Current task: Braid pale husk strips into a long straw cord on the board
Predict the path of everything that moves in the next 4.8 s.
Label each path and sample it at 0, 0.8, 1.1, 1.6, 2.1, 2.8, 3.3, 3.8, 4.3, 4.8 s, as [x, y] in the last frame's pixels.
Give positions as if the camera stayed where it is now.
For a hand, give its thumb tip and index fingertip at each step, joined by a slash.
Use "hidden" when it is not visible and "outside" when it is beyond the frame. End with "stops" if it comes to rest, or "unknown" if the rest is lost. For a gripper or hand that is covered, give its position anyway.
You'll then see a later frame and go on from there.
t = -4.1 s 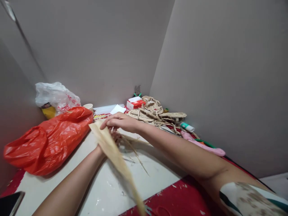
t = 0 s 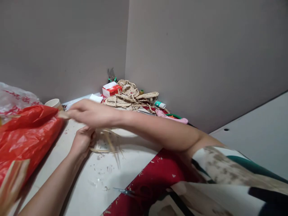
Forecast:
braided straw cord: [96, 137] [94, 122] [94, 122] [96, 122] stops
left hand: [96, 124]/[99, 127] [98, 126]/[95, 135] [99, 127]/[96, 135] [100, 127]/[97, 133] [98, 127]/[95, 136] [101, 126]/[100, 131] [101, 128]/[100, 131] [99, 128]/[97, 133] stops
right hand: [60, 118]/[73, 125] [101, 126]/[101, 127] [100, 127]/[100, 129] [100, 127]/[104, 129] [100, 131]/[107, 129] [99, 129]/[107, 128] [100, 129]/[106, 130] [99, 130]/[105, 128] [100, 130]/[106, 131] [101, 130]/[103, 135]

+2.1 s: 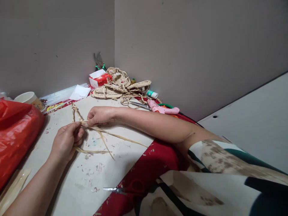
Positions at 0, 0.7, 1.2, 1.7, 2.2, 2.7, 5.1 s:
left hand: [83, 124]/[79, 135] [87, 123]/[86, 128] [86, 125]/[86, 128] [83, 125]/[82, 131] [86, 126]/[82, 129] [86, 124]/[83, 129] [98, 157]/[101, 148]
right hand: [86, 128]/[93, 126] [85, 126]/[93, 124] [86, 126]/[93, 126] [85, 127]/[92, 124] [85, 127]/[93, 127] [86, 127]/[90, 132] [81, 129]/[84, 129]

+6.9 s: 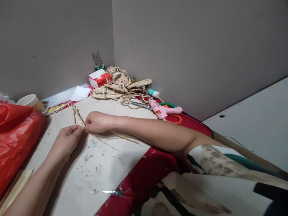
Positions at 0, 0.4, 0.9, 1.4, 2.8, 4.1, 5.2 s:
left hand: [87, 128]/[84, 134] [85, 127]/[78, 137] [85, 128]/[78, 136] [85, 126]/[82, 134] [81, 128]/[81, 129] [89, 130]/[86, 137] [86, 129]/[77, 140]
right hand: [86, 129]/[91, 132] [86, 133]/[90, 141] [79, 124]/[87, 130] [77, 129]/[89, 130] [82, 133]/[86, 132] [88, 131]/[90, 134] [87, 140]/[89, 142]

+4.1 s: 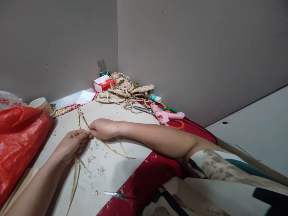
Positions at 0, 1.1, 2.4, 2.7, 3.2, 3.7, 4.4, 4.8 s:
left hand: [94, 132]/[90, 139] [91, 131]/[82, 141] [92, 134]/[89, 140] [90, 136]/[86, 146] [95, 152]/[97, 149] [84, 132]/[84, 134] [93, 135]/[91, 140] [94, 132]/[90, 142]
right hand: [92, 134]/[93, 136] [91, 142]/[93, 143] [89, 134]/[95, 134] [89, 135]/[92, 138] [90, 139]/[93, 138] [89, 135]/[91, 137] [93, 137]/[95, 139] [94, 136]/[95, 139]

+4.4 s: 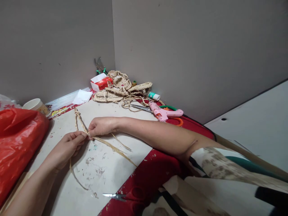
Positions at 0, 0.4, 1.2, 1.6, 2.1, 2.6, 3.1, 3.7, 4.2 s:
wide pale corn husk: [17, 190] [17, 190] [17, 190] [17, 190] [17, 190] [17, 190] outside [56, 183] [83, 167]
left hand: [90, 136]/[88, 141] [91, 133]/[88, 143] [92, 137]/[84, 143] [91, 134]/[89, 140] [91, 134]/[85, 142] [36, 154]/[31, 156] [21, 195]/[21, 197] [73, 142]/[75, 138] [85, 138]/[87, 136]
right hand: [90, 138]/[92, 140] [91, 137]/[93, 139] [92, 151]/[96, 153] [83, 132]/[92, 137] [86, 134]/[93, 136] [88, 133]/[94, 133] [88, 134]/[95, 133] [87, 132]/[92, 136] [85, 133]/[88, 137]

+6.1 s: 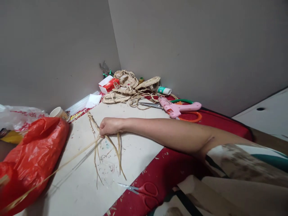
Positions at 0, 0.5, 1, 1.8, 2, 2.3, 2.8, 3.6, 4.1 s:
right hand: [102, 136]/[103, 137] [100, 135]/[101, 136] [99, 132]/[101, 136] [99, 133]/[101, 137] [99, 132]/[101, 137] [95, 132]/[101, 138] [98, 135]/[102, 139] [97, 137]/[100, 139] [96, 138]/[98, 140]

